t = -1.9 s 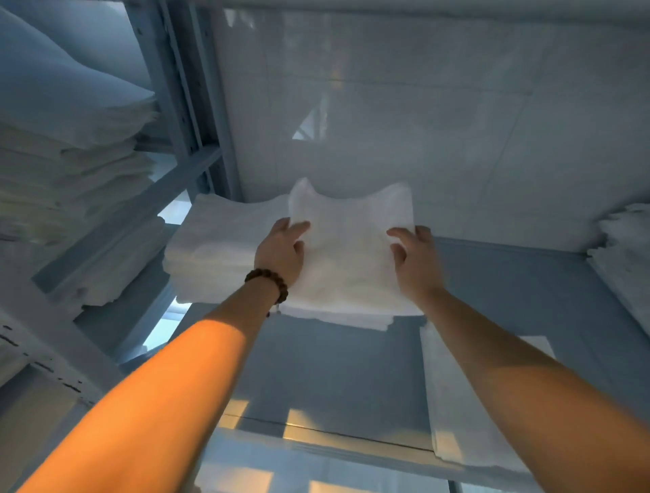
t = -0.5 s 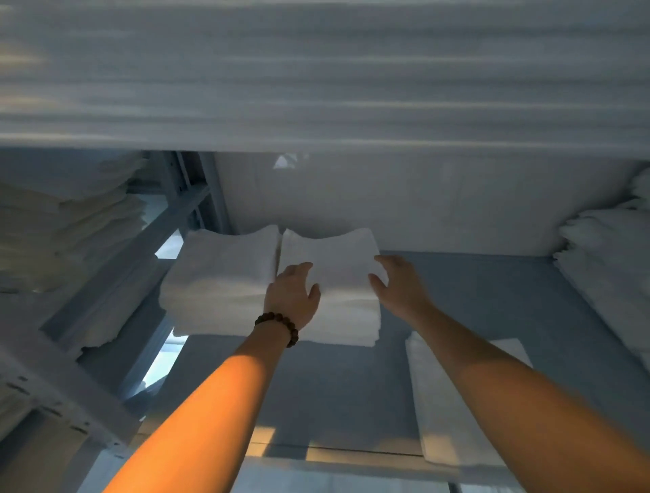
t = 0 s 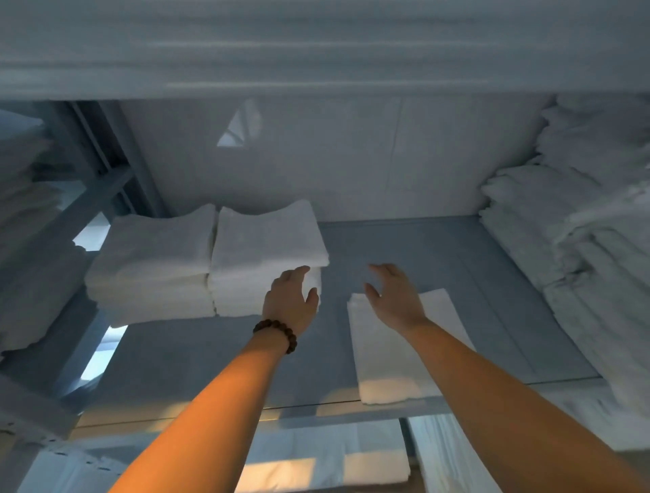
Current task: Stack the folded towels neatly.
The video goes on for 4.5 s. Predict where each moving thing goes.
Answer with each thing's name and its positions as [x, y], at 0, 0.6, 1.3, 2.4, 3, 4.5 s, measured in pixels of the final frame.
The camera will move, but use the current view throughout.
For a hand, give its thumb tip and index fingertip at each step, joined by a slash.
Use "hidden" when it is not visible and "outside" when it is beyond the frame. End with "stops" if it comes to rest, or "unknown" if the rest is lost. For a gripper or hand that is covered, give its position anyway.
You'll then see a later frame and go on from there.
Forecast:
folded white towel: [398, 351] [414, 344] [401, 347] [385, 346] [276, 303] [269, 232]
left hand: [311, 286]/[305, 264] [393, 307]/[381, 288] [378, 342]/[369, 328] [351, 346]/[346, 326] [223, 311]/[220, 284] [285, 259]/[275, 231]
right hand: [368, 283]/[371, 265] [460, 302]/[456, 285] [450, 342]/[446, 319] [434, 332]/[413, 315] [322, 303]/[310, 279] [328, 218]/[310, 228]

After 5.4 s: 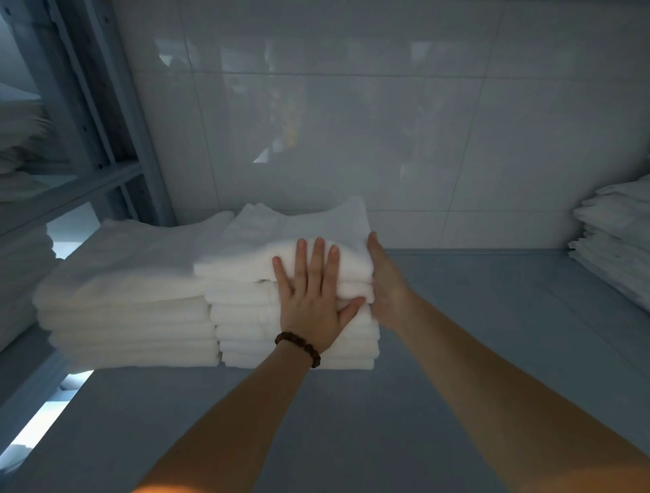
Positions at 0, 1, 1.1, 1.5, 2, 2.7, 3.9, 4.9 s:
folded white towel: [289, 242] [303, 236] [302, 234] [302, 242] stops
left hand: [359, 290]/[329, 243] [301, 266]/[286, 253] [295, 250]/[281, 237] [274, 268]/[267, 262] [207, 285]/[185, 261] [22, 324]/[15, 283] [65, 304]/[81, 272] [52, 281]/[65, 292]
right hand: [369, 233]/[341, 250] [322, 263]/[337, 266] [324, 250]/[337, 258] [309, 264]/[322, 259] [291, 247]/[290, 245] [124, 309]/[161, 288] [159, 303]/[151, 278] [137, 344]/[116, 298]

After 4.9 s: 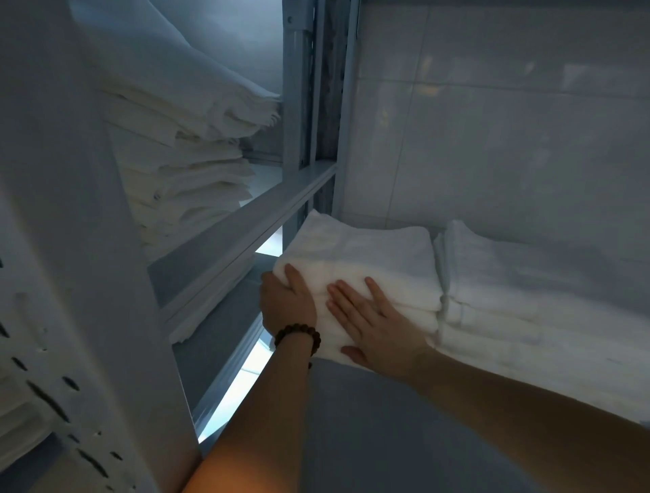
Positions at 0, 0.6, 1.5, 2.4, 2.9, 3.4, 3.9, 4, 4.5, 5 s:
folded white towel: [543, 283] [543, 283] [543, 283] [543, 283] [543, 283] [540, 280] [517, 281] [512, 281] [522, 273] [511, 272]
left hand: [283, 263]/[280, 275] [297, 258]/[289, 279] [314, 267]/[312, 259] [511, 301]/[485, 268] [607, 298]/[572, 265] [540, 273]/[496, 262] [538, 258]/[493, 237] [529, 264]/[493, 246] [608, 334]/[598, 284] [637, 359]/[638, 305]
right hand: [342, 343]/[334, 293] [335, 335]/[330, 282] [365, 301]/[403, 276] [545, 339]/[555, 287] [636, 293]/[606, 259] [602, 287]/[579, 265] [554, 262]/[537, 246] [542, 269]/[523, 253] [624, 287]/[580, 292] [629, 310]/[583, 308]

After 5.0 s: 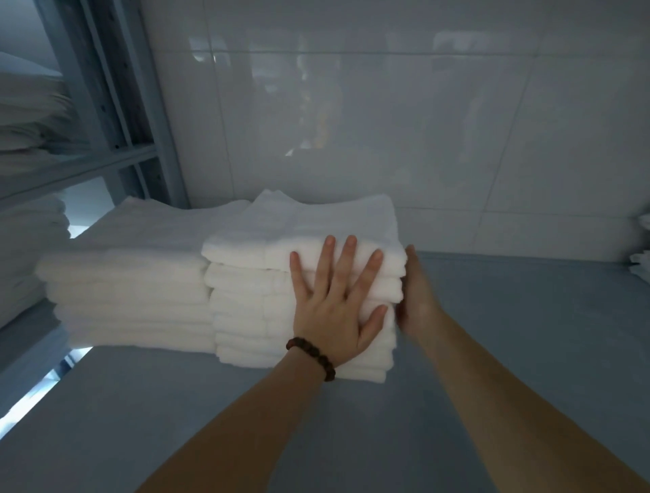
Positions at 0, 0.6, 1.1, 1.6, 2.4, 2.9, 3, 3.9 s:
folded white towel: [307, 232] [305, 227] [308, 221] [312, 230] [326, 227] stops
left hand: [379, 295]/[370, 244] [394, 314]/[392, 267] [289, 248]/[277, 232] [287, 278]/[273, 237] [249, 305]/[217, 260] [257, 297]/[233, 256] [258, 302]/[235, 260] [76, 264]/[30, 266]
right hand: [395, 251]/[367, 256] [380, 264]/[359, 263] [292, 254]/[306, 222] [295, 303]/[301, 250] [289, 357]/[277, 307] [275, 335]/[263, 283] [277, 335]/[264, 283] [179, 333]/[149, 286]

